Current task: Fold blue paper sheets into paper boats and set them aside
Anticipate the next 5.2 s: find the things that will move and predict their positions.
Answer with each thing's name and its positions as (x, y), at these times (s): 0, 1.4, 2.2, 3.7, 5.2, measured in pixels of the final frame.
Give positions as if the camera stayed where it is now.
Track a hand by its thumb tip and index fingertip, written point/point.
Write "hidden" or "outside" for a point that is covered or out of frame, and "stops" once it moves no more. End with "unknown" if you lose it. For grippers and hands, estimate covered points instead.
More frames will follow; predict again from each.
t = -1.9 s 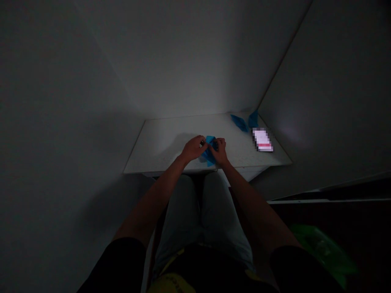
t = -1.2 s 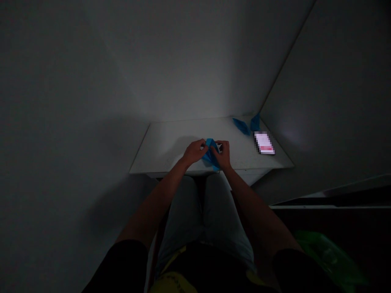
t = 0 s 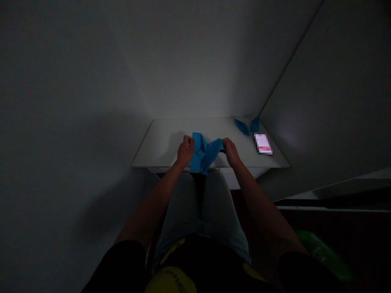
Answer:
blue paper sheet: (204, 154) (193, 147) (161, 145) stops
blue paper sheet: (242, 127) (242, 127) (242, 127) (212, 138) (197, 152)
left hand: (192, 139)/(192, 141) (198, 151)/(191, 144) (168, 146)/(163, 139) (198, 151)/(195, 145) (196, 149)/(196, 145)
right hand: (222, 138)/(223, 145) (216, 149)/(218, 148) (207, 157)/(209, 153) (216, 142)/(214, 143) (200, 157)/(198, 152)

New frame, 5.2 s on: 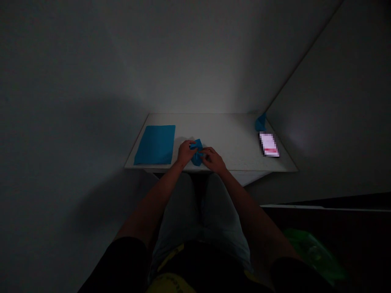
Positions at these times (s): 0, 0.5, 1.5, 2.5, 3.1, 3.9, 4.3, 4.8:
blue paper sheet: (197, 152) (197, 155) (198, 152) (207, 158) (204, 157) (199, 159) (205, 159) (196, 158)
left hand: (196, 148)/(196, 144) (198, 148)/(197, 145) (195, 140)/(196, 141) (206, 150)/(206, 153) (193, 145)/(192, 149) unknown
right hand: (201, 157)/(199, 152) (200, 158)/(198, 152) (200, 158)/(199, 151) (206, 149)/(208, 148) (220, 143)/(218, 148) (218, 144)/(217, 146) (214, 148)/(219, 136) (202, 155)/(205, 150)

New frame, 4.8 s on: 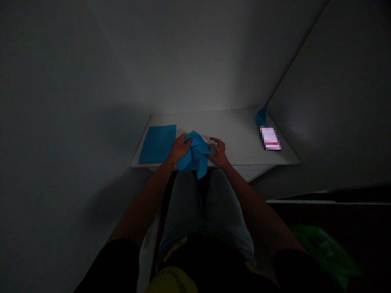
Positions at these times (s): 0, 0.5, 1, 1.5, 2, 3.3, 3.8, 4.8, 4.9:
blue paper sheet: (195, 154) (193, 153) (207, 143) (206, 147) (203, 146) (168, 140) (160, 143) stops
left hand: (191, 138)/(191, 140) (186, 134)/(185, 134) (200, 123)/(195, 114) (205, 151)/(201, 142) (199, 136)/(196, 129) (154, 131)/(155, 132) (172, 142)/(167, 137) (205, 155)/(199, 144) (205, 155)/(200, 144)
right hand: (203, 152)/(205, 147) (209, 151)/(214, 152) (217, 141)/(222, 144) (212, 146)/(210, 138) (204, 145)/(205, 136) (213, 135)/(213, 130) (212, 136)/(211, 133) (250, 123)/(251, 121) (257, 121)/(256, 120)

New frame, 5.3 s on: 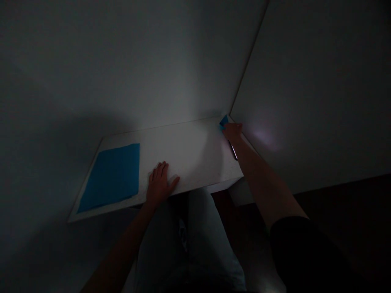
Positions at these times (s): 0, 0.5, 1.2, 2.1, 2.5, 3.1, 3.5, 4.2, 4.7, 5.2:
blue paper sheet: (224, 124) (174, 160) (171, 177) (170, 177) (169, 175) (169, 172) (168, 171) (181, 175) (172, 176) (161, 169)
left hand: (177, 177)/(169, 164) (161, 168)/(157, 161) (162, 169)/(167, 167) (167, 167)/(165, 165) (172, 164)/(168, 163) (166, 160)/(166, 161) (161, 154)/(160, 156) (176, 168)/(178, 172) (156, 166)/(156, 174) (144, 159)/(135, 168)
right hand: (225, 128)/(226, 129) (179, 172)/(177, 169) (176, 173)/(174, 171) (174, 177)/(171, 171) (174, 178)/(170, 172) (174, 175)/(172, 168) (175, 175)/(172, 165) (180, 162)/(181, 162) (189, 157)/(190, 161) (191, 157)/(192, 161)

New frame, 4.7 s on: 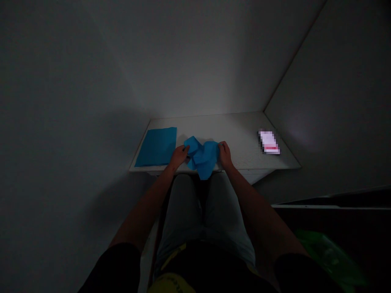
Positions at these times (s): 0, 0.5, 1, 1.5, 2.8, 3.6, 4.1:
blue paper sheet: (202, 155) (194, 149) (202, 151) (206, 152) (207, 148) (207, 147) (169, 144)
left hand: (189, 146)/(188, 153) (181, 140)/(174, 145) (191, 135)/(188, 135) (208, 152)/(201, 142) (202, 150)/(192, 139) (197, 147)/(190, 139) (156, 140)/(152, 136)
right hand: (219, 143)/(219, 148) (220, 143)/(220, 148) (231, 146)/(232, 150) (229, 152)/(231, 147) (210, 141)/(214, 133) (218, 153)/(221, 145) (221, 151)/(223, 143)

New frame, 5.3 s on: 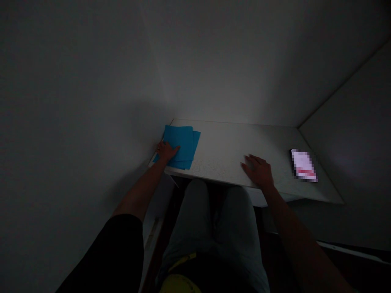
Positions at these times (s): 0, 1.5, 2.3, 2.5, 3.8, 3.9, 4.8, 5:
blue paper sheet: (177, 145) (179, 146) (219, 131) (225, 152) (238, 168) (240, 164) (229, 167) (229, 167)
left hand: (178, 146)/(166, 143) (179, 148)/(171, 141) (207, 136)/(205, 127) (214, 153)/(213, 147) (220, 154)/(218, 155) (220, 149)/(218, 150) (217, 156)/(213, 149) (220, 165)/(213, 148)
right hand: (244, 164)/(245, 157) (243, 164)/(245, 157) (247, 159)/(245, 156) (255, 158)/(245, 158) (260, 160)/(265, 162) (263, 158)/(268, 159) (241, 165)/(247, 154) (242, 164)/(247, 154)

